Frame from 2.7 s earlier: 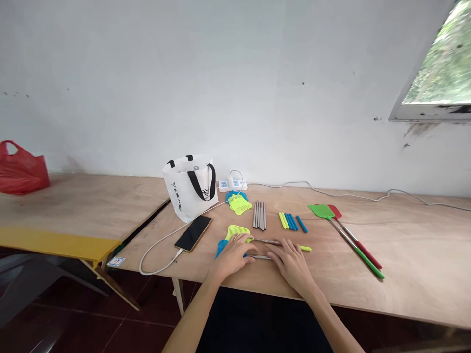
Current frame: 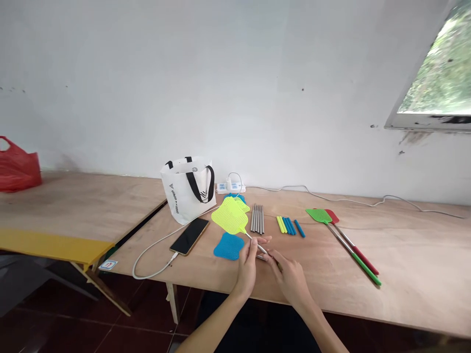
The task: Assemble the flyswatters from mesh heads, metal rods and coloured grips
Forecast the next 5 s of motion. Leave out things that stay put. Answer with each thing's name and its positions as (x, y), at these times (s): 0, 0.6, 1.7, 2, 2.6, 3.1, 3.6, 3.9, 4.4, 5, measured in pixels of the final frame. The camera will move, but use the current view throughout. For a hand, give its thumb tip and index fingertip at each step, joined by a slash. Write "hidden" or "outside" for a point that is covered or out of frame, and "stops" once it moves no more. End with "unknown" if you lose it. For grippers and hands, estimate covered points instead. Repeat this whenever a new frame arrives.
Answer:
yellow flyswatter: (252, 240) (236, 231) (253, 241) (243, 232) (254, 240) (256, 240) (257, 246) stops
left hand: (256, 238)/(265, 244) (189, 215)/(196, 221) (259, 241)/(268, 249) (231, 224)/(239, 231) (252, 233)/(260, 241) (257, 235)/(267, 239) (275, 262)/(272, 277) (273, 268)/(269, 279) (275, 268)/(270, 277) (238, 235)/(238, 238)
right hand: (267, 256)/(264, 260) (308, 247)/(307, 252) (271, 255)/(268, 260) (283, 251)/(284, 259) (278, 250)/(274, 256) (276, 252)/(269, 246) (276, 251)/(272, 253) (277, 252)/(273, 252) (274, 262)/(267, 260) (272, 259)/(268, 260)

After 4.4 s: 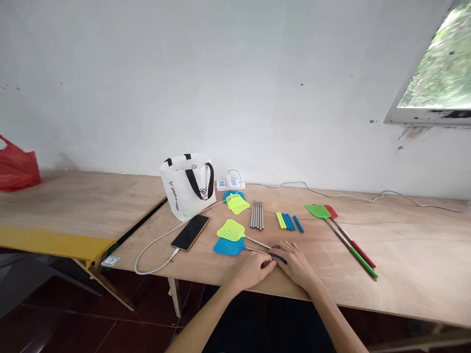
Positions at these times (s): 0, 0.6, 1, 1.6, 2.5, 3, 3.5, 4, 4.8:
yellow flyswatter: (256, 241) (256, 241) (258, 245) (273, 236) (340, 232) (348, 232) (353, 237) stops
blue flyswatter: (252, 250) (253, 256) (254, 252) (264, 242) (329, 228) (337, 226) (340, 230) stops
metal rod: hidden hidden hidden hidden hidden hidden hidden (263, 226) (272, 252)
metal rod: hidden hidden hidden hidden hidden hidden hidden (266, 224) (274, 250)
left hand: (275, 263)/(269, 272) (238, 231)/(238, 234) (231, 244)/(224, 231) (229, 224)/(224, 212) (225, 223)/(224, 218) (229, 225)/(228, 218) (242, 242)/(243, 232) (242, 242)/(243, 232) (253, 252)/(261, 248)
right hand: (273, 257)/(267, 255) (272, 254)/(267, 256) (268, 253)/(265, 254) (282, 245)/(277, 246) (335, 232)/(328, 224) (341, 232)/(334, 222) (286, 231)/(283, 219) (269, 245)/(263, 234) (284, 276)/(272, 266)

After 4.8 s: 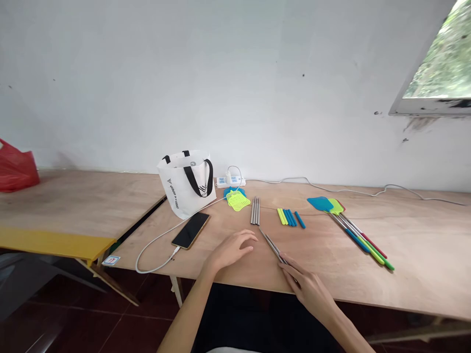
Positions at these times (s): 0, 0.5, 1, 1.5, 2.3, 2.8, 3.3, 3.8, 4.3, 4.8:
metal rod: (273, 248) (263, 248) (256, 242) (256, 243) (255, 251) stops
metal rod: (275, 246) (263, 245) (255, 239) (253, 241) (262, 247) stops
yellow grip: (280, 217) (280, 217) (278, 218) (289, 239) (295, 244) stops
yellow grip: (283, 217) (283, 217) (281, 217) (290, 235) (301, 238) stops
left hand: (254, 249)/(262, 244) (254, 247)/(258, 247) (250, 243)/(248, 241) (250, 243)/(248, 241) (247, 218)/(242, 213) (242, 203)/(233, 196) (242, 200)/(235, 193) (245, 205)/(240, 196) (252, 199)/(244, 194) (243, 212)/(238, 203)
right hand: (286, 272)/(273, 262) (286, 249)/(273, 240) (281, 229)/(277, 233) (296, 247)/(286, 242) (277, 251)/(266, 243) stops

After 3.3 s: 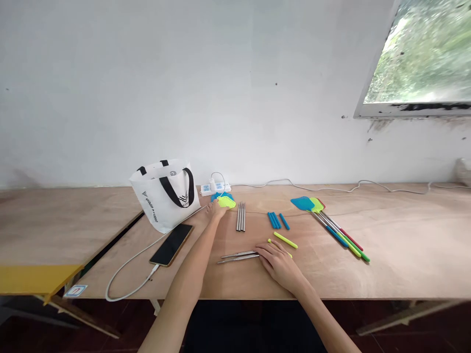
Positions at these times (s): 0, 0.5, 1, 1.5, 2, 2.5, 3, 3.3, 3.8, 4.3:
metal rod: (239, 259) (239, 259) (239, 259) (239, 259) (239, 259) (239, 259) (254, 271) (258, 267) (249, 254) (250, 254)
metal rod: (239, 255) (239, 255) (239, 255) (239, 255) (239, 255) (239, 255) (239, 255) (251, 262) (244, 254) (244, 253)
yellow mesh head: (227, 203) (229, 204) (225, 207) (219, 218) (203, 248) (206, 248) (199, 253) stops
yellow mesh head: hidden hidden hidden hidden (205, 260) (200, 265) (192, 264) stops
left hand: (229, 207)/(221, 200) (232, 212)/(226, 203) (238, 205)/(230, 201) (229, 220)/(224, 211) (217, 256)/(218, 245) (208, 261)/(203, 236) (234, 259)/(239, 241) (255, 267)/(258, 266) (246, 254)/(245, 253) (248, 254)/(246, 256)
right hand: (262, 256)/(251, 251) (263, 256)/(252, 251) (262, 256)/(250, 248) (263, 256)/(252, 250) (263, 256)/(252, 251) (271, 250)/(262, 244) (280, 242)/(274, 239) (281, 245)/(276, 240) (286, 244)/(282, 237) (284, 244)/(283, 243)

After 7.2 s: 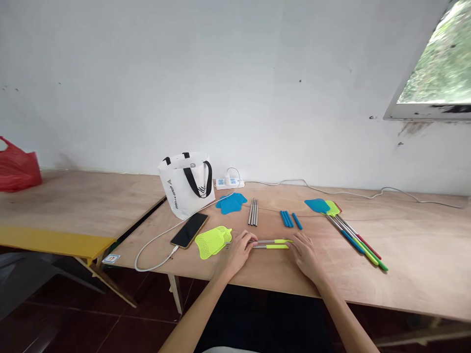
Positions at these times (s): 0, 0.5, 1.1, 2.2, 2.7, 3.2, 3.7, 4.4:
metal rod: (255, 247) (249, 247) (254, 244) (250, 241) (251, 242) (250, 243) (251, 251) (276, 238)
metal rod: (260, 241) (249, 244) (253, 240) stops
yellow grip: (277, 246) (273, 247) (276, 245) (274, 245) (276, 245) (274, 246) (287, 250) (310, 256)
yellow grip: (283, 241) (274, 244) stops
yellow mesh head: (215, 239) (215, 239) (215, 239) (215, 239) (215, 239) (216, 236) (218, 232) (235, 227)
left hand: (256, 242)/(257, 244) (257, 245)/(263, 247) (255, 245)/(259, 245) (263, 254)/(258, 259) (262, 256)/(259, 260) (213, 248)/(215, 233) (214, 235)/(220, 213) (234, 215)/(235, 214)
right hand: (289, 243)/(283, 242) (278, 249)/(271, 244) (280, 247)/(277, 246) (279, 250)/(280, 255) (277, 253)/(279, 260) (276, 252)/(268, 244) (264, 255)/(261, 248) (279, 243)/(271, 233)

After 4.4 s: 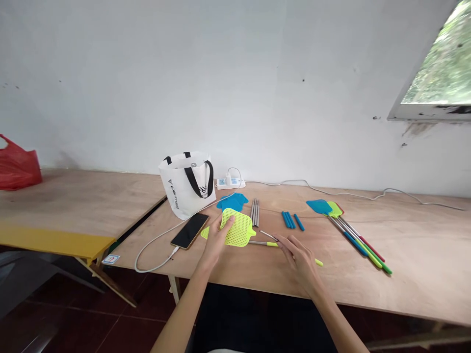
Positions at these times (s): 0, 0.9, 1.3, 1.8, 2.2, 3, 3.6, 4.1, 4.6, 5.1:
metal rod: (278, 240) (280, 244) (283, 246) (286, 256) (286, 254) (256, 251) (265, 255) stops
metal rod: (255, 242) (255, 242) (255, 242) (255, 242) (255, 242) (255, 242) (256, 237) (276, 236) (279, 225) (276, 231)
yellow grip: (313, 259) (326, 266) (327, 272) (324, 273) (327, 273) (291, 259) stops
yellow grip: (276, 244) (276, 244) (276, 244) (276, 244) (276, 244) (276, 244) (282, 246) (301, 246) (305, 238) (319, 251)
yellow mesh head: (237, 228) (242, 230) (244, 231) (249, 238) (248, 235) (222, 244) (229, 257) stops
yellow mesh head: (208, 233) (208, 233) (208, 233) (208, 233) (208, 233) (208, 233) (222, 230) (226, 228) (224, 221) (241, 228)
left hand: (236, 216)/(237, 214) (239, 220)/(239, 217) (241, 222)/(241, 218) (252, 237)/(246, 237) (248, 226)/(248, 224) (225, 238)/(222, 228) (227, 236)/(226, 229) (225, 233)/(224, 216) (224, 215)/(222, 212) (234, 216)/(236, 213)
right hand: (282, 245)/(273, 235) (285, 249)/(270, 238) (280, 248)/(272, 242) (276, 250)/(267, 248) (274, 250)/(267, 247) (267, 255)/(257, 250) (279, 249)/(275, 247) (295, 243)/(295, 245) (299, 237)/(294, 233) (291, 243)/(280, 230)

